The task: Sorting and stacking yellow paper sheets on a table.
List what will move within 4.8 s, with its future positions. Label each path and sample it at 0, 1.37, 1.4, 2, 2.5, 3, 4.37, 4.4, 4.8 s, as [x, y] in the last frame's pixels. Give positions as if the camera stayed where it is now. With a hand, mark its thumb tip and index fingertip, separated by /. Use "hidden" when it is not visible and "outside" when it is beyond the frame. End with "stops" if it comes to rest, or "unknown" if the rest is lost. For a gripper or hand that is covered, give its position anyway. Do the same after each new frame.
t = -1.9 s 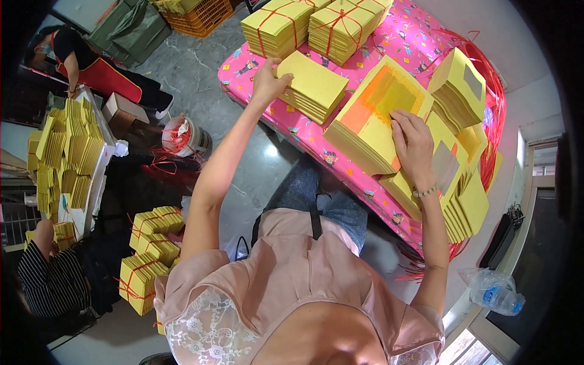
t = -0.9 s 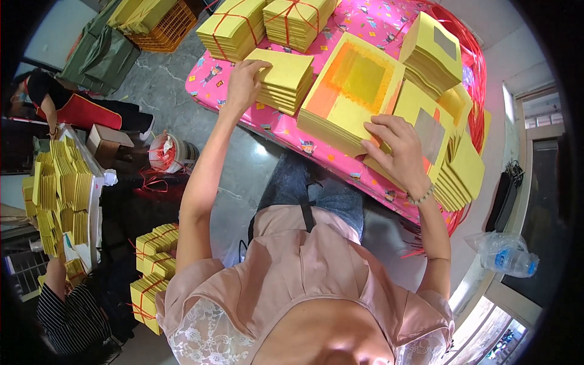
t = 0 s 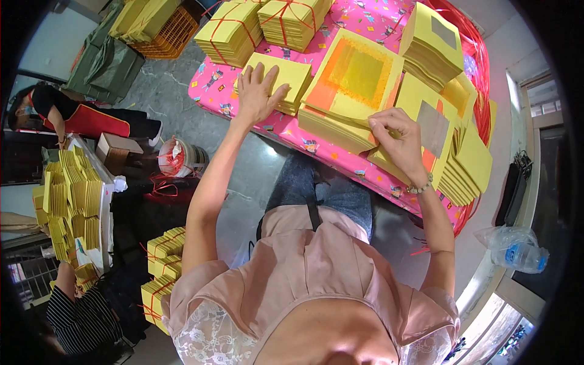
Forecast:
yellow paper sheets with gold and orange print: [354, 79] [366, 61] [366, 61] [364, 62] [368, 56] hidden [367, 50] [367, 50] [302, 51]
left hand: [286, 88]/[276, 66] [370, 93]/[377, 60] [370, 93]/[377, 60] unknown
right hand: [372, 123]/[371, 123] [378, 42]/[376, 43] [375, 43]/[372, 44] [377, 45]/[372, 43] [373, 90]/[378, 65] unknown

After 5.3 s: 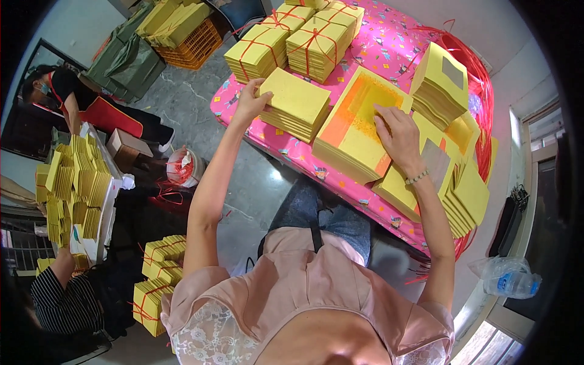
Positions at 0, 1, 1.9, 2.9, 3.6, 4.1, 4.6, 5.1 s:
yellow paper sheets with gold and orange print: [363, 119] [363, 119] [368, 115] [372, 115] [379, 107] [387, 94] [380, 97] [379, 96]
left hand: [272, 92]/[266, 81] [294, 99]/[288, 89] [301, 105]/[291, 93] [333, 146]/[343, 122] [343, 135]/[341, 120] [371, 134]/[389, 105] unknown
right hand: [377, 120]/[378, 109] [372, 169]/[378, 153] [377, 157]/[376, 156] [378, 154]/[376, 154] [383, 151]/[384, 145] [405, 90]/[403, 92] [398, 79]/[398, 82] [386, 80]/[384, 80]

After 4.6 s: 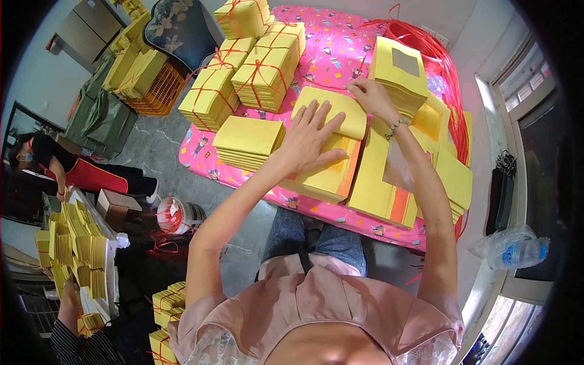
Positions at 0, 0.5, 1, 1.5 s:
right hand: [348, 86]/[350, 89] [337, 91]/[336, 91] stops

